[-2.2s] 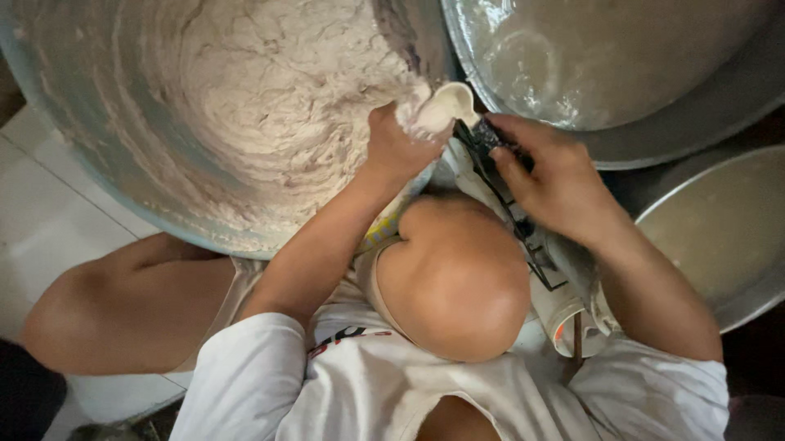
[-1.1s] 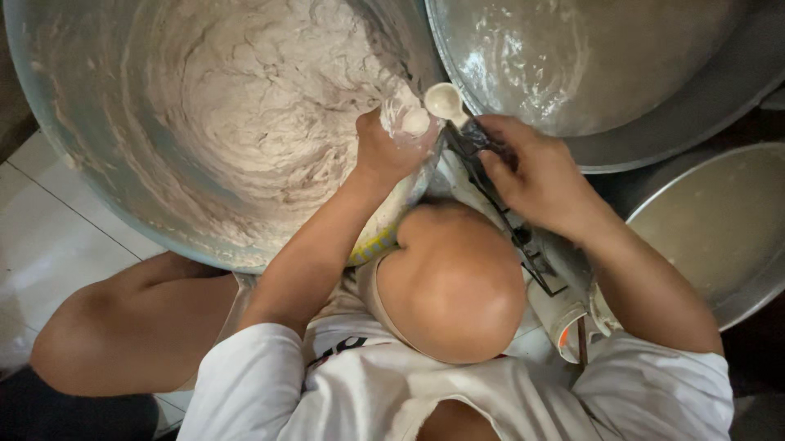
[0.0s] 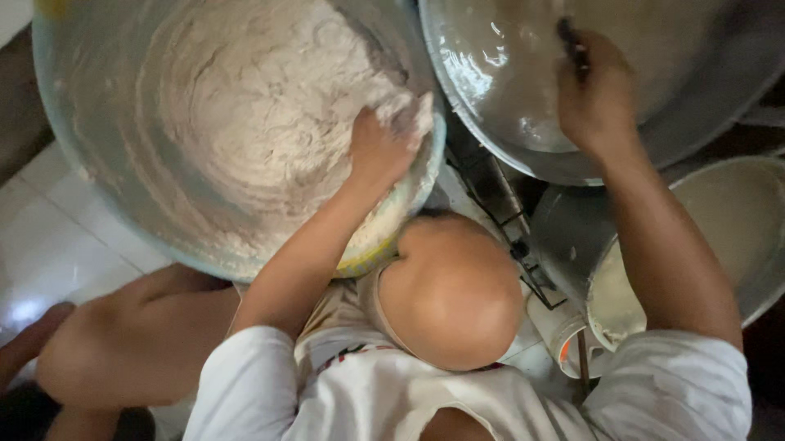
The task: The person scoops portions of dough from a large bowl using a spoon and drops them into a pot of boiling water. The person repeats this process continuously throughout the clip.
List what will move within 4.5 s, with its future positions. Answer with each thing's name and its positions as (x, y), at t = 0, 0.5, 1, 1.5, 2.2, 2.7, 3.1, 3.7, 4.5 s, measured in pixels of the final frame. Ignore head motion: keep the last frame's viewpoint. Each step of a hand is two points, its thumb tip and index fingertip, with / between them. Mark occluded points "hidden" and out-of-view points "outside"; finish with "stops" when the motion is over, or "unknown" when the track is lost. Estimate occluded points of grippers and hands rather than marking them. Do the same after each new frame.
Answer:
white scoop spoon with black handle: (568, 34) (451, 145) (537, 80) (452, 143) (471, 123) (455, 114) (515, 25) (450, 124) (465, 113)
left hand: (424, 119)/(411, 103) (435, 127)/(419, 117) (421, 115)/(399, 110) (430, 130)/(415, 121) (431, 125)/(415, 116) (383, 103)/(351, 110) (393, 115)/(373, 114) (437, 113)/(428, 109) (435, 109)/(420, 107)
right hand: (564, 70)/(568, 43) (472, 169)/(466, 134) (547, 109)/(545, 76) (476, 168)/(466, 137) (499, 148)/(497, 113) (483, 135)/(468, 117) (518, 56)/(531, 28) (474, 151)/(468, 117) (494, 135)/(490, 103)

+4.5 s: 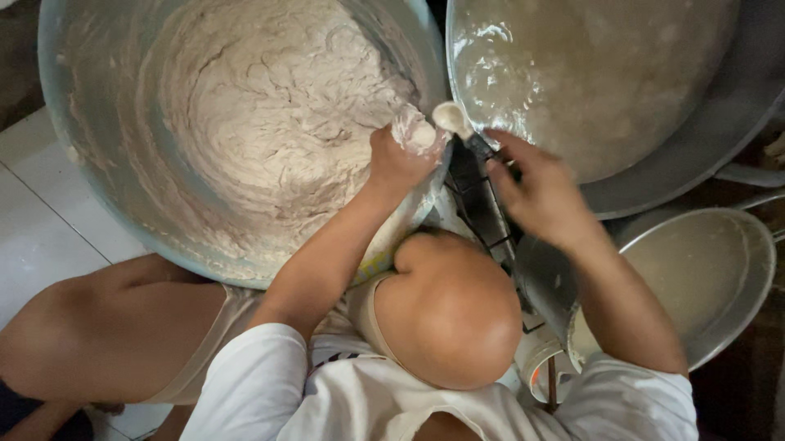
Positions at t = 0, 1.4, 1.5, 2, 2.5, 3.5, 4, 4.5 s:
white scoop spoon with black handle: (471, 138) (458, 136) (475, 116) (562, 48) (454, 153) (455, 157) (535, 85) (454, 155)
left hand: (440, 130)/(425, 126) (359, 137)/(308, 129) (303, 126)/(251, 131) (439, 122)/(420, 124) (442, 135)/(427, 123) (441, 141)/(425, 131) (429, 128)/(413, 123) (438, 142)/(420, 129)
right hand: (496, 163)/(495, 132) (484, 158)/(468, 143) (500, 137)/(486, 121) (551, 79)/(560, 55) (477, 177)/(470, 147) (477, 181)/(470, 152) (538, 114)/(538, 82) (470, 180)/(462, 153)

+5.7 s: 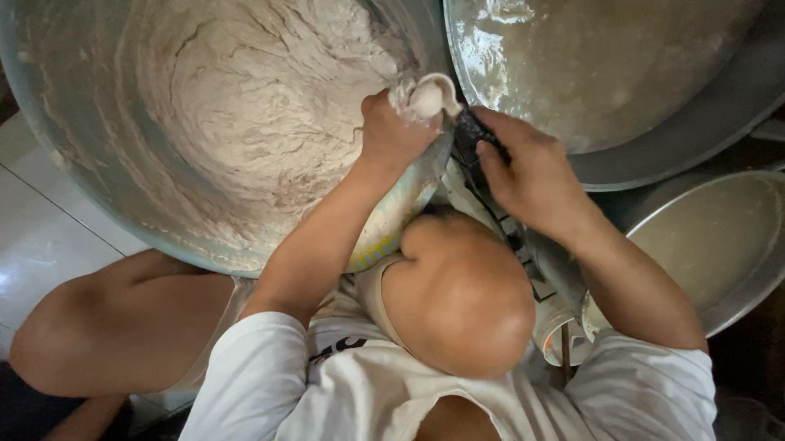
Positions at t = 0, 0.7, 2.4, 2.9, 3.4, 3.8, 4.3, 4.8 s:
white scoop spoon with black handle: (461, 116) (516, 72) (553, 51) (590, 58) (584, 72) (552, 72) (478, 130) (528, 103)
left hand: (443, 102)/(433, 93) (434, 91)/(417, 92) outside (396, 115)/(384, 109) (216, 159)/(195, 168) (389, 160)/(386, 141) (444, 126)/(429, 116) (419, 119)/(380, 113)
right hand: (483, 147)/(480, 108) (527, 107)/(528, 70) (558, 88)/(556, 45) (593, 93)/(599, 64) (575, 101)/(594, 63) (564, 99)/(572, 59) (498, 164)/(493, 128) (536, 132)/(540, 91)

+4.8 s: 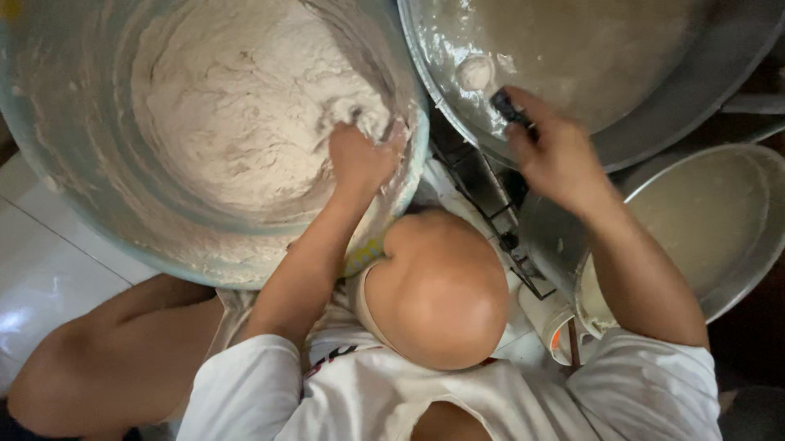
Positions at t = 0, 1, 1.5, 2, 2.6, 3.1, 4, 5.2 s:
white scoop spoon with black handle: (499, 100) (510, 65) (438, 149) (536, 31) (436, 130) (500, 40) (441, 113) (436, 130)
left hand: (400, 127)/(363, 125) (404, 126)/(383, 116) (428, 133)/(412, 125) (406, 121)/(388, 117) (417, 114)/(407, 106) (384, 99)/(362, 101) (426, 106)/(414, 96) (414, 119)/(400, 107)
right hand: (510, 127)/(510, 88) (525, 98)/(521, 55) (461, 171)/(447, 137) (545, 62)/(549, 19) (456, 150)/(441, 123) (513, 60)/(496, 40) (462, 142)/(455, 109) (455, 153)/(446, 126)

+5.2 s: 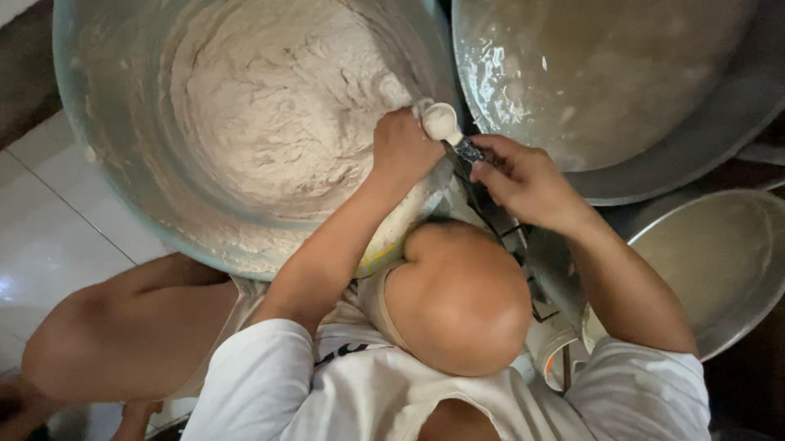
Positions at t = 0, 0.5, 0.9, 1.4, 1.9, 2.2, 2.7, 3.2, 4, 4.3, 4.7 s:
white scoop spoon with black handle: (461, 145) (551, 40) (562, 63) (478, 143) (546, 120) (468, 159) (571, 73) (466, 155) (575, 22) (546, 83) (464, 161)
left hand: (437, 132)/(425, 119) (414, 126)/(386, 130) (441, 119)/(431, 118) (435, 135)/(419, 111) (447, 137)/(436, 140) (456, 147)/(444, 134) (433, 128)/(415, 115) (457, 140)/(444, 128) (402, 135)/(395, 127) (446, 129)/(434, 116) (450, 149)/(435, 133)
right hand: (477, 169)/(471, 142) (553, 74)/(563, 41) (573, 97)/(567, 76) (505, 166)/(493, 140) (547, 153)/(547, 125) (484, 184)/(479, 153) (579, 106)/(588, 69) (482, 181)/(476, 146) (576, 48)/(592, 22) (570, 124)/(559, 99) (486, 185)/(478, 153)

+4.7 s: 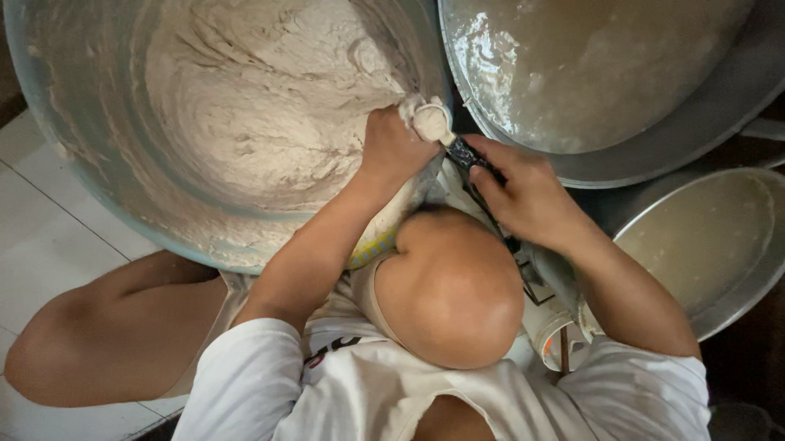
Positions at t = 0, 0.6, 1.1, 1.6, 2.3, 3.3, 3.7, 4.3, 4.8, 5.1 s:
white scoop spoon with black handle: (454, 145) (580, 88) (463, 155) (591, 77) (577, 76) (485, 111) (557, 32) (464, 134) (542, 66) (478, 126)
left hand: (441, 131)/(425, 115) (428, 117)/(416, 113) (448, 139)/(433, 129) (227, 33)/(205, 32) (386, 166)/(379, 148) (320, 95)/(288, 105) (389, 120)/(378, 101) (447, 122)/(436, 111) (423, 105)/(411, 99) (440, 116)/(426, 119)
right hand: (478, 168)/(469, 135) (578, 123)/(584, 89) (484, 182)/(474, 150) (592, 108)/(597, 76) (586, 106)/(600, 76) (508, 135)/(495, 107) (559, 62)/(573, 33) (486, 163)/(481, 131) (556, 95)/(559, 56) (508, 151)/(505, 120)

